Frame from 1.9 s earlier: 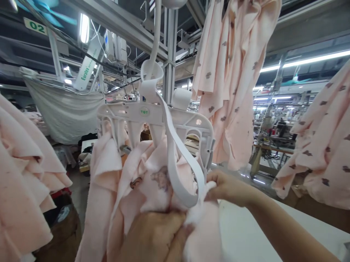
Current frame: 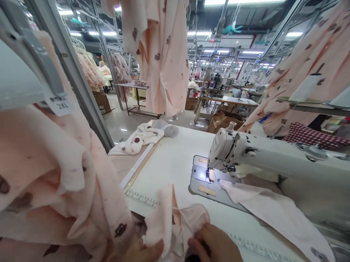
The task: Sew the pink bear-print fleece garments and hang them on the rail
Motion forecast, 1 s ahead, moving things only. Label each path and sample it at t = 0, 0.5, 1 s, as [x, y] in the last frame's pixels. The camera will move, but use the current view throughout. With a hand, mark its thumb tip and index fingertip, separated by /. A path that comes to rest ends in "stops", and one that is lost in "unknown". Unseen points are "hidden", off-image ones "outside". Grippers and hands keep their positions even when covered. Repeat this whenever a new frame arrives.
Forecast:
pink bear-print fleece garment: hidden [190, 215] [229, 198]

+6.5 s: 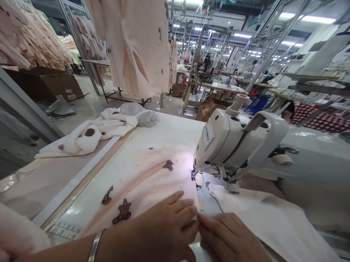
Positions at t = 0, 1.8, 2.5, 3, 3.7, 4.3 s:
pink bear-print fleece garment: [148, 186] outside hidden [140, 235] [140, 234] [152, 197]
left hand: [201, 261]/[197, 231] [207, 236]/[196, 235] unknown
right hand: [213, 236]/[200, 231] outside/[208, 244] unknown

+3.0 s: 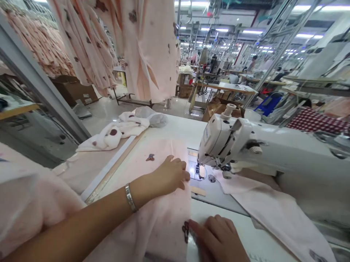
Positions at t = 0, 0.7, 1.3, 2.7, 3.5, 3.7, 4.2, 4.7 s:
pink bear-print fleece garment: [156, 207] [156, 206] [164, 182] [152, 185] [123, 180] [128, 181] [133, 182] [134, 182]
left hand: [184, 186]/[186, 183] [186, 179]/[186, 183] [196, 188]/[199, 175] [183, 182]/[186, 174] [161, 191]/[163, 193] [179, 185]/[181, 184] [184, 181]/[182, 184] [181, 190]/[179, 195]
right hand: [201, 236]/[190, 225] [190, 230]/[184, 230] [204, 207]/[198, 208] [140, 162]/[141, 150] [209, 206]/[193, 200] [192, 198]/[187, 202] [205, 205]/[192, 191] [218, 184]/[214, 186]

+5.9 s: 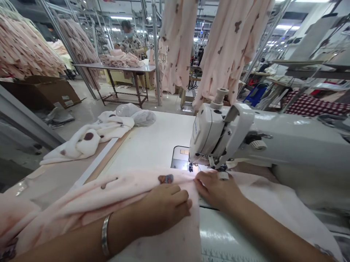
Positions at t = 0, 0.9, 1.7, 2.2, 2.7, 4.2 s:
pink bear-print fleece garment: [120, 198] [120, 201] [119, 196] [124, 182] [137, 192] [172, 212]
left hand: [187, 209]/[184, 208] [189, 219]/[197, 214] [184, 210]/[194, 206] [184, 187]/[191, 183] [167, 184]/[174, 174] [188, 177]/[186, 166]
right hand: [196, 182]/[197, 186] [210, 185]/[208, 192] [206, 182]/[204, 185] [204, 169]/[206, 172] [201, 178]/[206, 179] [199, 189]/[199, 169]

